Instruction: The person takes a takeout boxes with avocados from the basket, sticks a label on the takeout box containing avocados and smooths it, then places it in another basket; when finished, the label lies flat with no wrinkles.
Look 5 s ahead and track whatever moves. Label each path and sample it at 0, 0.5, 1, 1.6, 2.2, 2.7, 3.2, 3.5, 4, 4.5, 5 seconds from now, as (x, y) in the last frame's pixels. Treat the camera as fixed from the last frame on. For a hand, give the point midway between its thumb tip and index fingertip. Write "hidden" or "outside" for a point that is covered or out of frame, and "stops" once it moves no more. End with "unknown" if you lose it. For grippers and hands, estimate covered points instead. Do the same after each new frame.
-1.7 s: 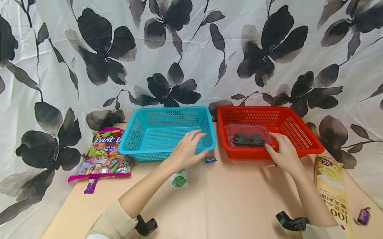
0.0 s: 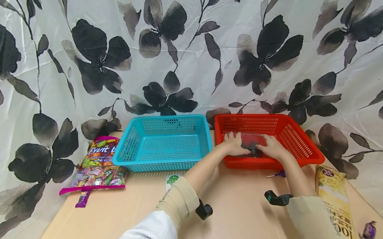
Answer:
clear plastic takeout box with avocados: (251, 143) (250, 143) (248, 143) (250, 141) (250, 133) (233, 146) (207, 172) (202, 184) (195, 199) stops
left hand: (244, 142) (244, 145) (244, 146) (245, 142) (244, 134) (222, 149) (194, 179) (187, 194) (181, 207) (179, 205) (176, 202)
right hand: (258, 141) (257, 141) (255, 142) (257, 138) (262, 131) (245, 146) (223, 169) (217, 183) (211, 197) stops

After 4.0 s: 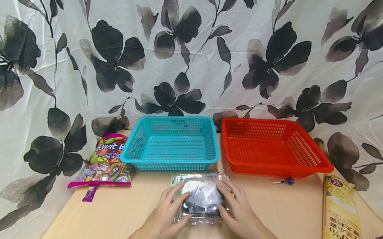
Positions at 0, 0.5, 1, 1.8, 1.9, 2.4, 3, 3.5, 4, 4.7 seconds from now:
white label backing sheet: (177, 183) (177, 183) (177, 183) (177, 183) (177, 183) (177, 184) (173, 185) (173, 187) (173, 186) (170, 174)
round green and white sticker label: (178, 180) (178, 180) (178, 180) (178, 180) (178, 180) (177, 178) (173, 179) (172, 180) (172, 179) (169, 171)
left hand: (188, 205) (186, 203) (182, 200) (172, 185) (173, 184) (175, 183) (171, 182) (170, 183) (169, 182) (164, 174)

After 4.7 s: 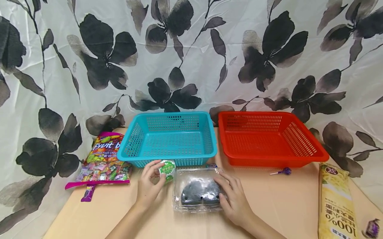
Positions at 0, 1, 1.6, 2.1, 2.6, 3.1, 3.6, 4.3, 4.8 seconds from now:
white label backing sheet: (168, 171) (180, 178) (190, 188) (191, 191) (192, 194) (193, 199) (199, 206) (193, 197) (180, 187)
round green and white sticker label: (167, 168) (180, 175) (191, 183) (192, 187) (194, 190) (195, 195) (200, 195) (201, 186) (203, 183)
left hand: (163, 171) (172, 176) (183, 186) (185, 190) (186, 191) (187, 194) (191, 195) (185, 193) (169, 186)
right hand: (217, 188) (218, 182) (198, 179) (196, 182) (198, 184) (201, 190) (204, 189) (209, 185) (210, 181)

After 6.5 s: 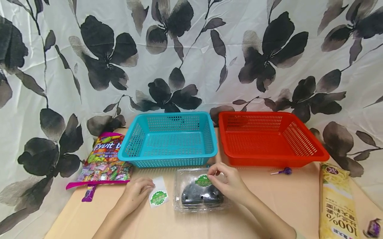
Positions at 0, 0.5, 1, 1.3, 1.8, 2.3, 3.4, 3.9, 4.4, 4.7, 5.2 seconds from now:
left hand: (151, 188) (165, 185) (189, 182) (197, 183) (196, 185) (195, 182) stops

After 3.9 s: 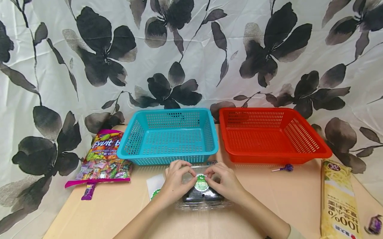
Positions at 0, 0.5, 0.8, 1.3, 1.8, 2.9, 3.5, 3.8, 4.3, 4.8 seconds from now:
left hand: (195, 180) (195, 180) (195, 180) (195, 180) (190, 185) (198, 193) (195, 193) (194, 192) (190, 187) (183, 177)
right hand: (204, 179) (204, 179) (204, 179) (205, 180) (206, 184) (202, 190) (208, 190) (210, 191) (212, 187) (216, 179)

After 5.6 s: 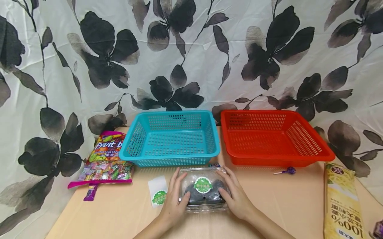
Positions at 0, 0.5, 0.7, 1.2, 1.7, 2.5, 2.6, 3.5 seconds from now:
clear plastic takeout box with avocados: (203, 190) (204, 191) (204, 191) (204, 182) (198, 161) (180, 130) (179, 130) (180, 139)
round green and white sticker label: (203, 185) (203, 187) (204, 187) (204, 178) (198, 158) (180, 127) (179, 126) (179, 135)
left hand: (186, 182) (186, 184) (186, 185) (184, 177) (179, 155) (163, 123) (162, 123) (167, 132)
right hand: (217, 181) (218, 182) (219, 182) (220, 174) (214, 154) (194, 123) (192, 122) (187, 131)

